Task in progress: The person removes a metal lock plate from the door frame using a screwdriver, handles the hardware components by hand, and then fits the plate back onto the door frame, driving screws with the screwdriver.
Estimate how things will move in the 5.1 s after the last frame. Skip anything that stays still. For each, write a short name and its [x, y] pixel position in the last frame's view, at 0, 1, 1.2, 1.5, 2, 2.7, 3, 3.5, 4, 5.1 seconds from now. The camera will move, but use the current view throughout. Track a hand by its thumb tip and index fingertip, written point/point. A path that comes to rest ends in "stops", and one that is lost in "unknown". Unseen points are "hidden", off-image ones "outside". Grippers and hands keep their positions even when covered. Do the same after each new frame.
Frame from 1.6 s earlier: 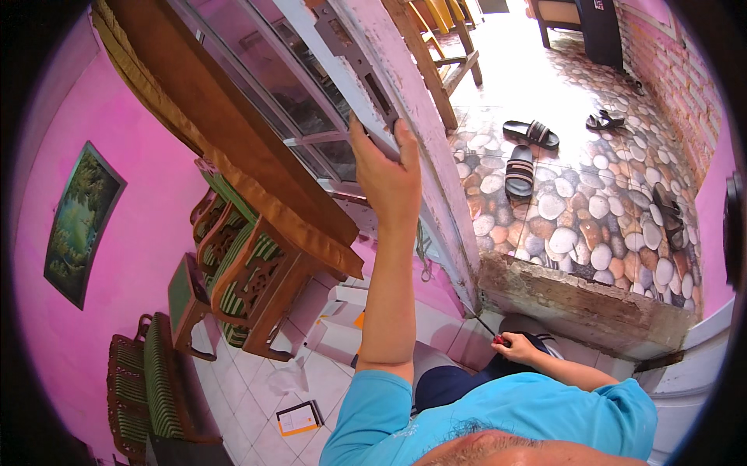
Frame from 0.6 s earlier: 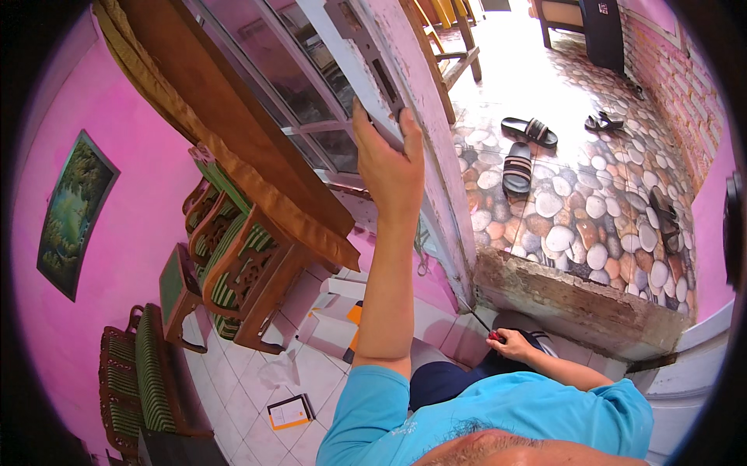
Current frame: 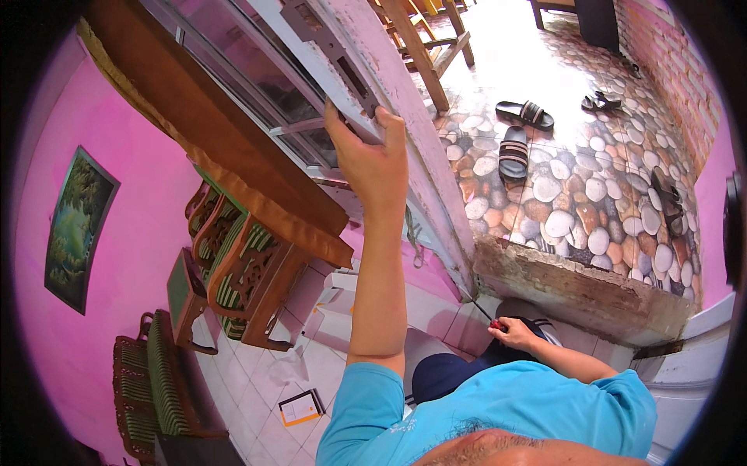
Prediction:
screwdriver with red and black handle: [494, 322] [494, 323] [493, 323] [496, 322] [499, 323] [587, 225] [596, 218] stops
long metal screw: hidden hidden hidden hidden hidden hidden hidden [489, 134] [397, 103] [382, 109]
left hand: [385, 111]/[339, 97] [370, 111]/[330, 106] [364, 112]/[319, 110] [364, 114]/[324, 112] [367, 106]/[331, 110] [380, 104]/[339, 99] [390, 106]/[337, 100] [383, 108]/[335, 101] [386, 106]/[334, 102] [396, 109]/[336, 100]
right hand: [490, 331]/[498, 331] [488, 334]/[497, 335] [488, 335]/[498, 336] [490, 335]/[499, 335] [495, 337]/[499, 333] [586, 235]/[597, 221] [574, 243]/[581, 236] [501, 148]/[499, 134] [412, 105]/[411, 95] [391, 115]/[395, 102]

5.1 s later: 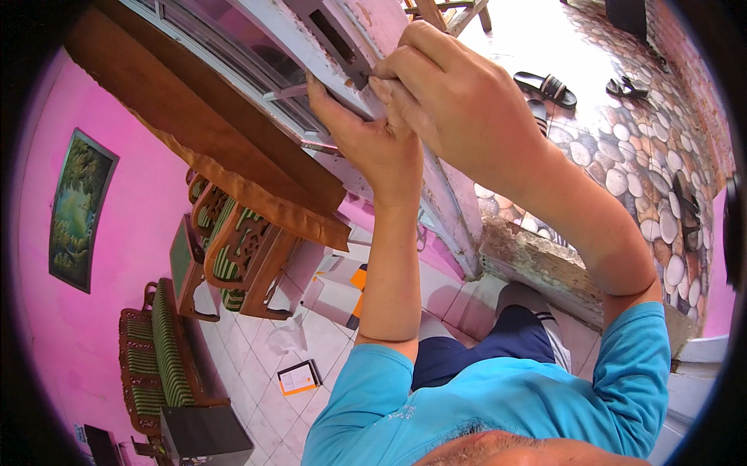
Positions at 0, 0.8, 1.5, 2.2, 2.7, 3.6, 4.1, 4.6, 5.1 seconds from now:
long metal screw: [376, 77] [370, 71] [465, 58] hidden hidden hidden hidden hidden hidden
left hand: [396, 76]/[322, 65] [397, 72]/[324, 63] [392, 78]/[324, 61] [409, 56]/[344, 53] [424, 226]/[415, 225] [433, 403]/[441, 404] [446, 453]/[453, 455] outside outside
right hand: [388, 84]/[394, 68] [387, 75]/[404, 66] [484, 77]/[494, 67] [566, 205]/[568, 200] [503, 131]/[516, 94] [374, 163]/[387, 100] [342, 181]/[336, 128] [339, 177]/[327, 129] [414, 126]/[430, 71]

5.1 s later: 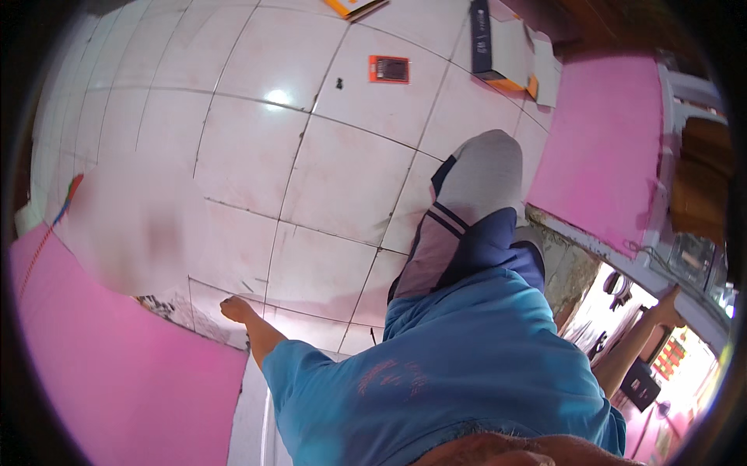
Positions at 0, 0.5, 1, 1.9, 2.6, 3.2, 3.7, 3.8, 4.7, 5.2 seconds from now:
small clear plastic bag of screws: hidden [352, 154] [585, 234] [590, 243] [580, 235] [583, 238] [569, 228] [568, 226] [559, 227] [552, 229]
left hand: [231, 297]/[231, 298] [363, 152]/[358, 144] [584, 240]/[591, 230] [592, 241]/[589, 238] [583, 226]/[577, 231] [582, 226]/[577, 228] [569, 218]/[564, 223] [566, 217]/[560, 221] [556, 221]/[552, 220] [552, 216]/[550, 223]
right hand: [673, 253]/[686, 283] [668, 284]/[678, 315] [590, 247]/[579, 237] [595, 251]/[591, 242] [586, 240]/[582, 236] [589, 250]/[593, 243] [573, 241]/[574, 234] [572, 241]/[574, 234] [565, 239]/[570, 234] [564, 237]/[565, 233]

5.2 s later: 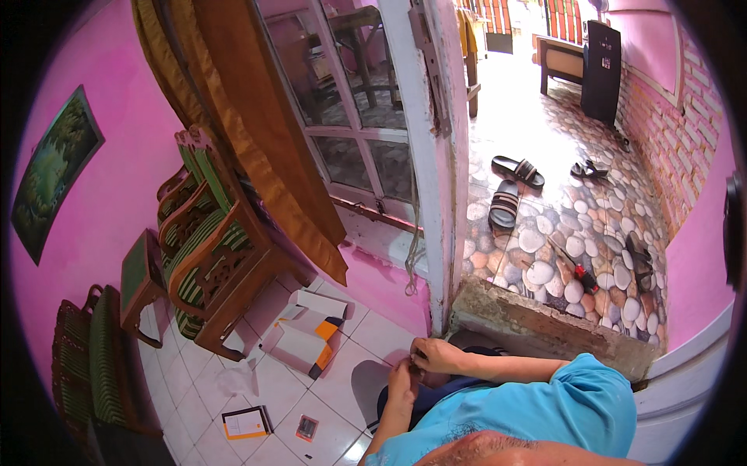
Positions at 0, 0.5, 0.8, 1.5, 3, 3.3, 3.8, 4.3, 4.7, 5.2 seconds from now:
small clear plastic bag of screws: [414, 362] [391, 359] [321, 363] hidden hidden hidden hidden hidden hidden hidden
short silver screw: hidden hidden hidden hidden hidden hidden hidden hidden [446, 145] [442, 127]
left hand: [408, 355]/[415, 356] [383, 352]/[387, 350] [322, 360]/[323, 359] [313, 355]/[307, 354] [431, 105]/[386, 91] [422, 102]/[386, 94] [420, 104]/[389, 97] [418, 103]/[388, 100] [418, 103]/[385, 101] [426, 104]/[386, 97]
right hand: [415, 358]/[416, 351] [442, 293]/[440, 290] [443, 241]/[444, 231] [451, 237]/[452, 233] [470, 164]/[463, 147] [446, 165]/[436, 134] [443, 173]/[433, 134] [449, 167]/[435, 132] [457, 159]/[456, 147] [454, 137]/[456, 129]

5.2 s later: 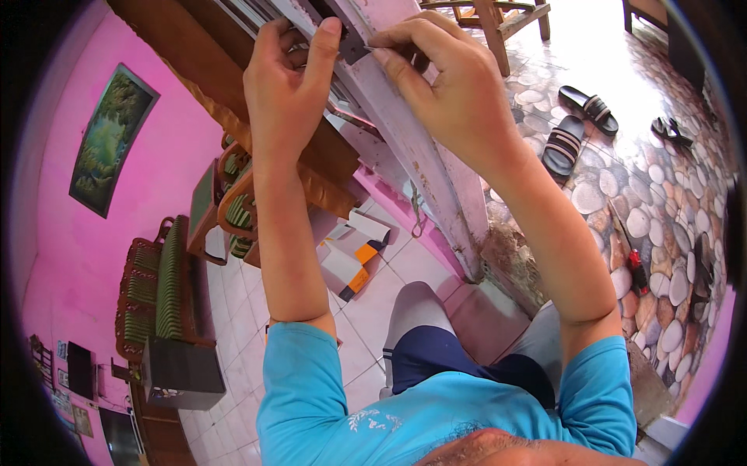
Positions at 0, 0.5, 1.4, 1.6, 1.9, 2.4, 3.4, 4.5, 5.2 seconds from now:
short silver screw: [369, 48] [353, 49] [344, 52] stops
left hand: [343, 23]/[314, 26] [345, 21]/[315, 24] [352, 19]/[317, 20] [351, 20]/[319, 19] [353, 18]/[322, 19] [355, 20]/[324, 18] [356, 17]/[327, 16] [353, 20]/[323, 19] [301, 32]/[297, 18]
right hand: [392, 56]/[397, 44] [384, 43]/[389, 34] [376, 54]/[383, 48] [375, 54]/[382, 45] [386, 57]/[377, 42] [381, 54]/[378, 45] [377, 61]/[383, 39] [377, 57]/[381, 38] [633, 251]/[649, 241]

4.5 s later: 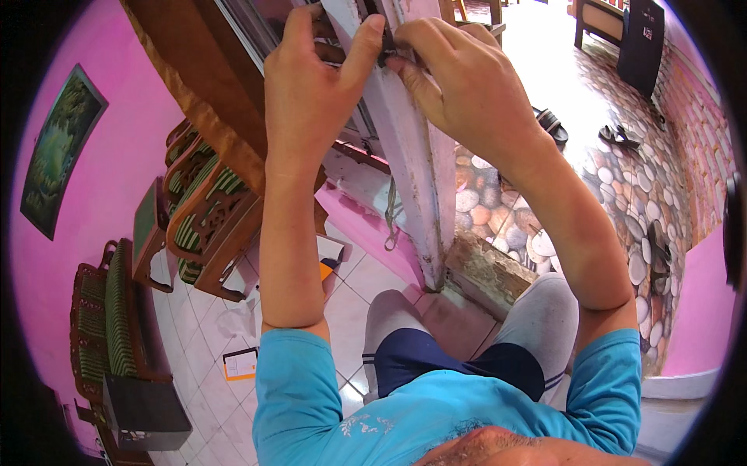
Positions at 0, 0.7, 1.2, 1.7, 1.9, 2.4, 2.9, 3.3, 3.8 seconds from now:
screwdriver with red and black handle: hidden [587, 240] [596, 215] [587, 144] [578, 138] [570, 130] [568, 128] [566, 139] [593, 119]
left hand: [391, 21]/[346, 15] [315, 25]/[306, 11] [375, 22]/[338, 22] [381, 21]/[342, 21] [385, 21]/[342, 21] [385, 22]/[344, 19] [384, 22]/[346, 21] [383, 23]/[343, 22] [391, 22]/[345, 19]
right hand: [402, 61]/[411, 44] [593, 244]/[606, 234] [615, 246]/[619, 231] [627, 205]/[647, 166] [622, 197]/[641, 158] [620, 191]/[639, 151] [618, 189]/[640, 147] [621, 219]/[658, 174] [656, 189]/[672, 149]

